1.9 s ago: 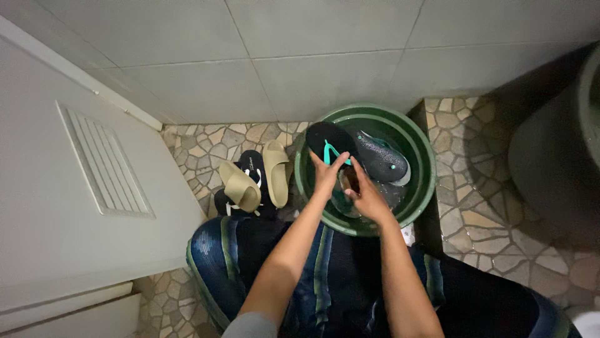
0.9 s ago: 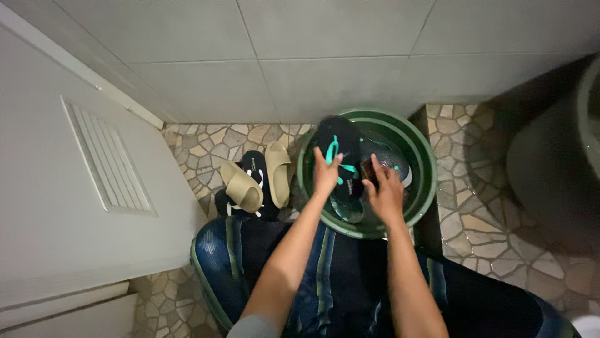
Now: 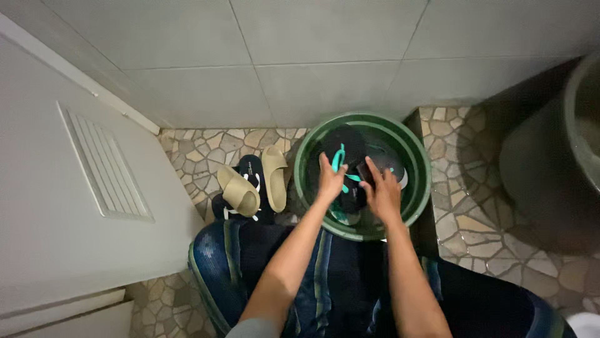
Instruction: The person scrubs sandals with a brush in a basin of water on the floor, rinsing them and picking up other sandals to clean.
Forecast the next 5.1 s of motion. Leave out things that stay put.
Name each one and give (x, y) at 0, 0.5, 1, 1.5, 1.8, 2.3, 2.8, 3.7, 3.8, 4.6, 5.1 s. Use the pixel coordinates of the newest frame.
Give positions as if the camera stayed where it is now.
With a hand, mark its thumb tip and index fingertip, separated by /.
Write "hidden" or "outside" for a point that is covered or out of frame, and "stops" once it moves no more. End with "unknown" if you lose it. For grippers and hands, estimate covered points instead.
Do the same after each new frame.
black flip-flop with teal straps: (347, 169) (348, 173) (347, 175) (346, 169) (359, 178) (356, 178) (356, 180) (346, 196) (349, 196) (354, 196) (347, 187)
wooden scrub brush: (365, 173) (364, 171) (361, 171) (360, 166) (370, 151) (371, 156) (374, 159) (391, 187) (384, 191) (366, 197) (372, 192)
left hand: (346, 166)/(326, 149) (347, 171)/(326, 154) (347, 174)/(326, 158) (344, 168)/(324, 153) (356, 182)/(342, 158) (354, 175)/(340, 156) (354, 176)/(341, 154) (361, 202)/(368, 186) (361, 203)/(367, 185) (350, 205)/(351, 179) (330, 183)/(328, 171)
right hand: (361, 181)/(367, 155) (360, 179)/(369, 153) (357, 179)/(363, 153) (356, 177)/(363, 150) (365, 160)/(379, 136) (367, 164)/(381, 139) (369, 167)/(382, 143) (393, 185)/(403, 172) (383, 187)/(392, 175) (362, 203)/(370, 187) (368, 198)/(380, 183)

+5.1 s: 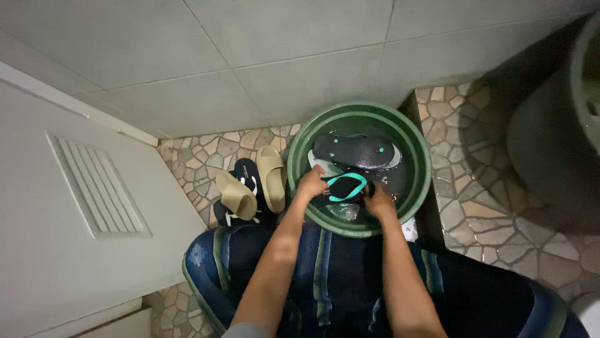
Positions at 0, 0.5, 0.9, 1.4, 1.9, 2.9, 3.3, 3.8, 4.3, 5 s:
black flip-flop with teal straps: (343, 187) (344, 176) (342, 178) (348, 178) (346, 174) (346, 172) (348, 172) (349, 171) (348, 167) (342, 166)
wooden scrub brush: (369, 190) (373, 173) (349, 179) (362, 176) (349, 172) (353, 172) (353, 171) (359, 172) (350, 170) (348, 174)
left hand: (326, 185)/(322, 172) (323, 168)/(324, 164) (329, 174)/(333, 167) (335, 176)/(334, 170) (335, 178)/(335, 168) (323, 174)/(325, 164) (325, 174)/(326, 164) (326, 174)/(326, 164) (323, 173)/(323, 165) (312, 173)/(310, 162)
right hand: (365, 197)/(377, 180) (369, 178)/(387, 159) (344, 179)/(359, 161) (354, 173)/(371, 156) (345, 176)/(362, 158) (345, 178)/(358, 154) (345, 175)/(358, 154) (351, 179)/(364, 158) (345, 176)/(360, 157) (344, 182)/(352, 159)

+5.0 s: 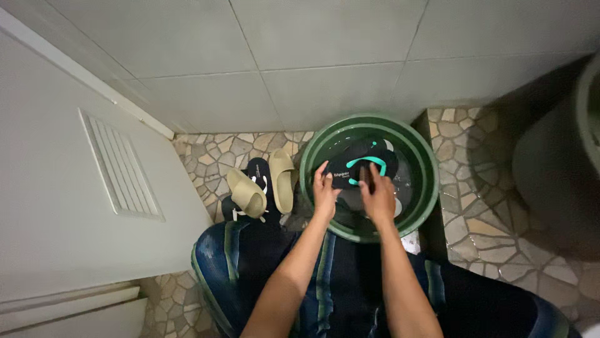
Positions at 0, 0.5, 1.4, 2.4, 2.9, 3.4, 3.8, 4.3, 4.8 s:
black flip-flop with teal straps: (359, 170) (357, 180) (351, 185) (349, 194) (348, 196) (349, 193) (348, 192) (356, 166) (349, 162)
wooden scrub brush: (366, 177) (394, 179) (372, 186) (366, 186) (359, 184) (359, 186) (368, 177) (391, 162) (384, 181)
left hand: (329, 174)/(328, 163) (320, 167)/(320, 164) (336, 173)/(330, 164) (360, 195)/(329, 191) (351, 197)/(342, 199) (348, 198)/(346, 196) (349, 194)/(340, 189) (344, 162)/(334, 153) (338, 163)/(332, 170)
right hand: (361, 185)/(370, 163) (397, 176)/(410, 165) (374, 183)/(376, 171) (367, 186)/(372, 177) (359, 184)/(364, 174) (357, 188)/(363, 178) (363, 185)/(378, 168) (388, 172)/(402, 154) (385, 183)/(392, 169)

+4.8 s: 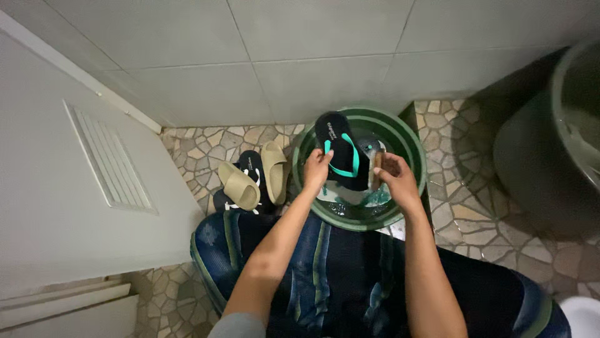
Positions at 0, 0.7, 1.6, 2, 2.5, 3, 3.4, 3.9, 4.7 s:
black flip-flop with teal straps: (342, 152) (348, 157) (358, 153) (370, 146) (368, 150) (357, 153) (342, 152) (335, 158) (338, 174)
wooden scrub brush: (376, 169) (360, 176) (372, 171) (382, 167) (380, 169) (369, 172) (357, 173) (365, 171) (360, 173)
left hand: (331, 153)/(325, 160) (337, 158)/(335, 161) (332, 158)/(336, 154) (320, 167)/(323, 158) (327, 167)/(322, 156) (345, 158)/(348, 158) (347, 158)/(350, 158) (334, 157)/(336, 162) (333, 165)/(338, 174)
right hand: (377, 171)/(384, 157) (361, 177)/(365, 160) (370, 174)/(376, 158) (381, 170)/(387, 154) (379, 170)/(384, 153) (368, 176)/(373, 157) (355, 181)/(360, 161) (360, 176)/(368, 160) (355, 182)/(364, 157)

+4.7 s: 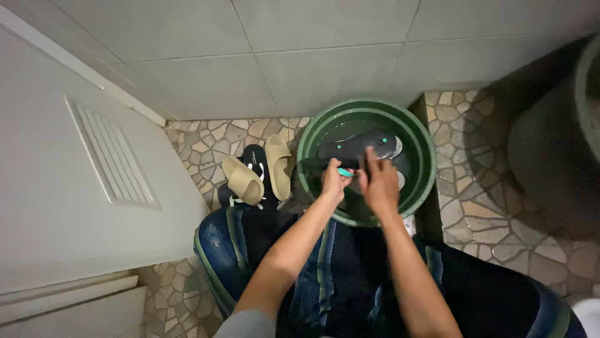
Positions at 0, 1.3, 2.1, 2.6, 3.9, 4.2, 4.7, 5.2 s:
black flip-flop with teal straps: (341, 168) (348, 159) (349, 164) (357, 165) (354, 164) (350, 166) (357, 165) (354, 169)
wooden scrub brush: (364, 168) (393, 170) (390, 168) (396, 173) (378, 161) (367, 164) (387, 161) (370, 163)
left hand: (336, 159)/(342, 168) (327, 149)/(334, 160) (326, 150)/(336, 158) (335, 155)/(325, 160) (353, 166)/(364, 157) (351, 170)/(357, 161) (350, 169)/(363, 157) (353, 169)/(359, 156)
right hand: (359, 177)/(368, 151) (402, 168)/(411, 151) (381, 168)/(388, 156) (388, 166)/(393, 157) (373, 165)/(381, 144) (359, 171)/(363, 150) (379, 161)/(389, 144) (362, 164)/(369, 143)

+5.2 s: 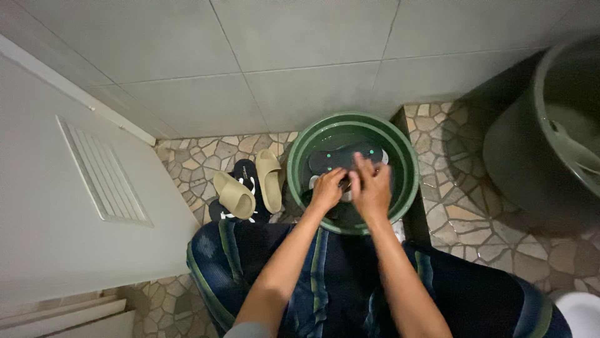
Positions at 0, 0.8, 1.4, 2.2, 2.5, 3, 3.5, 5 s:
black flip-flop with teal straps: (345, 181) (351, 178) (351, 174) (348, 175) (345, 174) (345, 174) (343, 174) (342, 168)
wooden scrub brush: (359, 175) (380, 172) (375, 167) (377, 175) (364, 169) (369, 167) (365, 167) (368, 173)
left hand: (344, 181)/(349, 169) (339, 182)/(350, 173) (344, 178)/(349, 166) (342, 180)/(347, 172) (340, 178)/(342, 170) (335, 175)/(334, 169) (329, 172)/(327, 164) (311, 167)/(318, 161)
right hand: (352, 175)/(357, 155) (374, 167)/(379, 153) (372, 171)/(381, 154) (371, 172)/(379, 159) (359, 174)/(366, 155) (365, 170)/(372, 153) (360, 170)/(369, 153) (365, 176)/(372, 161)

